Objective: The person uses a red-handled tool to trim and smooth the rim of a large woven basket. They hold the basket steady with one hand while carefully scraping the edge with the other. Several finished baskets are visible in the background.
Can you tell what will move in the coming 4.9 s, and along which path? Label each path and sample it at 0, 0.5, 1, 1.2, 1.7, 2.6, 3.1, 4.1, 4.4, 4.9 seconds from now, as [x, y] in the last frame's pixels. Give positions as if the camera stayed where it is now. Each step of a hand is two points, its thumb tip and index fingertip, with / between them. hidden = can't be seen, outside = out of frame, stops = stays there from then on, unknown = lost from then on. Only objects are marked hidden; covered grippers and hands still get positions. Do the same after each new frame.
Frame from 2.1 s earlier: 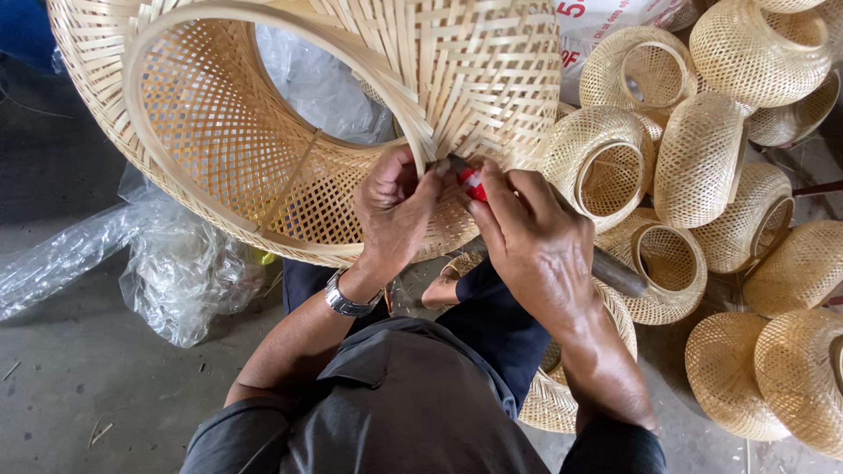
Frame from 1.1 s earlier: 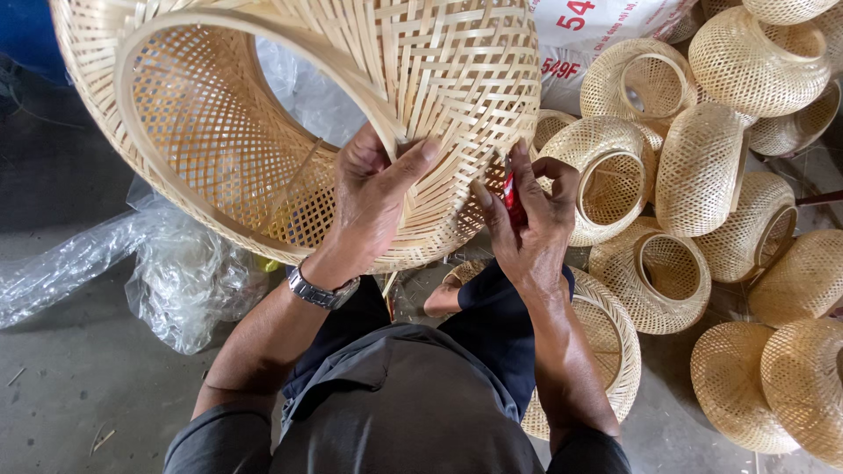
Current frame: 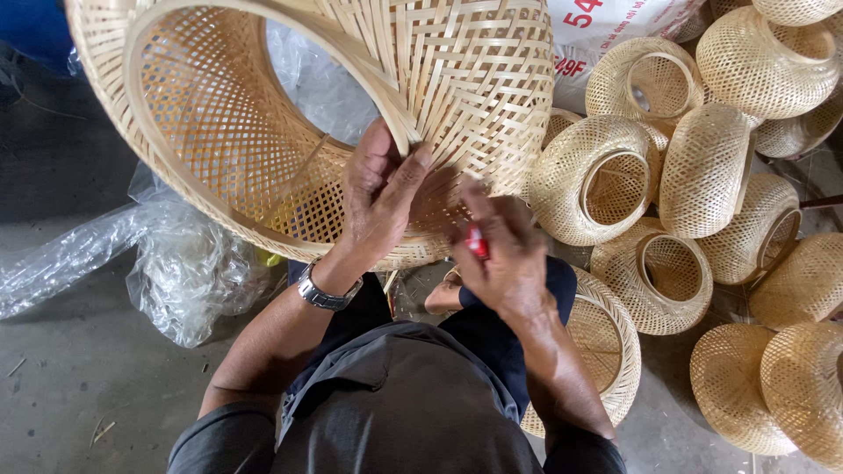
large woven bamboo basket: [311, 116] [308, 118] [307, 115] [292, 110] [286, 106] [280, 107] [283, 108] [289, 112] [291, 109] [311, 103]
small red tool: [477, 242] [455, 230] [482, 235] [471, 245] [467, 240] [463, 238] [468, 237] [531, 190] [533, 192] [526, 200]
left hand: [425, 152]/[425, 133] [431, 167]/[430, 123] [431, 175]/[427, 128] [431, 171]/[425, 118] [435, 163]/[430, 117] [440, 161]/[428, 128] [436, 165]/[430, 129] [439, 153]/[421, 128] [446, 159]/[425, 117] [430, 85]/[411, 62]
right hand: [467, 220]/[472, 180] [453, 226]/[454, 172] [461, 235]/[460, 173] [430, 261]/[458, 167] [426, 259]/[457, 163] [422, 251]/[458, 164] [426, 254]/[452, 166] [487, 185]/[529, 119] [490, 188]/[527, 125] [487, 190]/[529, 142]

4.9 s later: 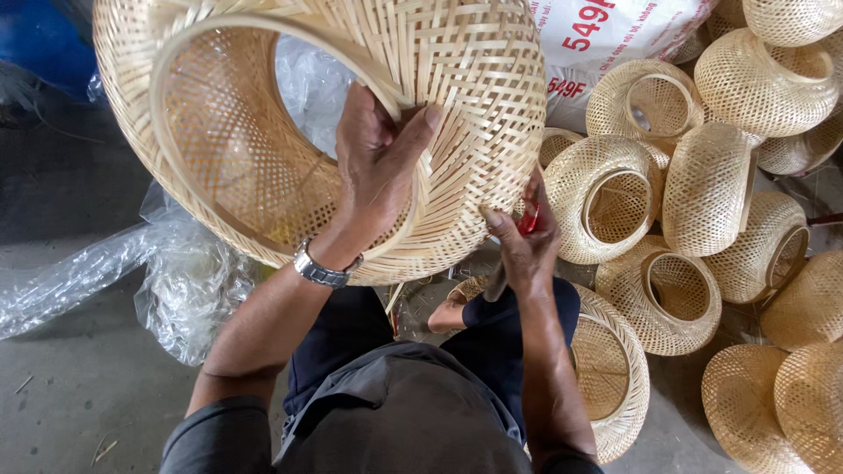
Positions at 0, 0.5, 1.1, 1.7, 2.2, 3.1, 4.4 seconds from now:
large woven bamboo basket: [320, 129] [271, 130] [264, 137] [276, 139] [277, 140] [267, 135] [266, 143]
small red tool: [527, 220] [467, 251] [468, 229] [468, 198] [467, 192] [486, 205] [458, 198]
left hand: [432, 114]/[414, 93] [422, 159]/[407, 103] [424, 173]/[414, 140] [437, 177]/[432, 148] [440, 180]/[438, 150] [432, 175]/[426, 145] [421, 186]/[424, 161]
right hand: [489, 210]/[530, 164] [438, 250]/[464, 208] [488, 266]/[480, 259] [462, 217]/[482, 179] [469, 214]/[483, 176] [481, 221]/[493, 186] [459, 211]/[469, 195]

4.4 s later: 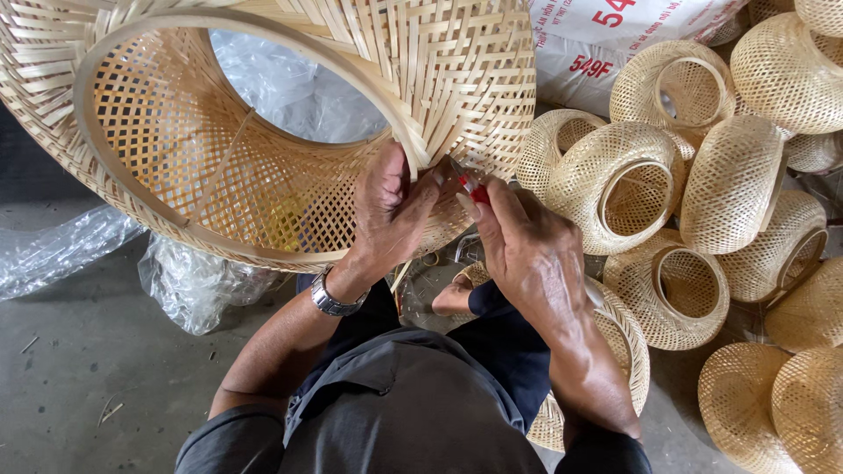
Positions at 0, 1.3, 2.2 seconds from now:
small red tool: [474, 188] [498, 217] [490, 228]
left hand: [434, 172]/[439, 145] [443, 174]/[437, 141] [434, 167]/[426, 131]
right hand: [474, 202]/[486, 185] [455, 209]/[481, 175] [460, 208]/[474, 184]

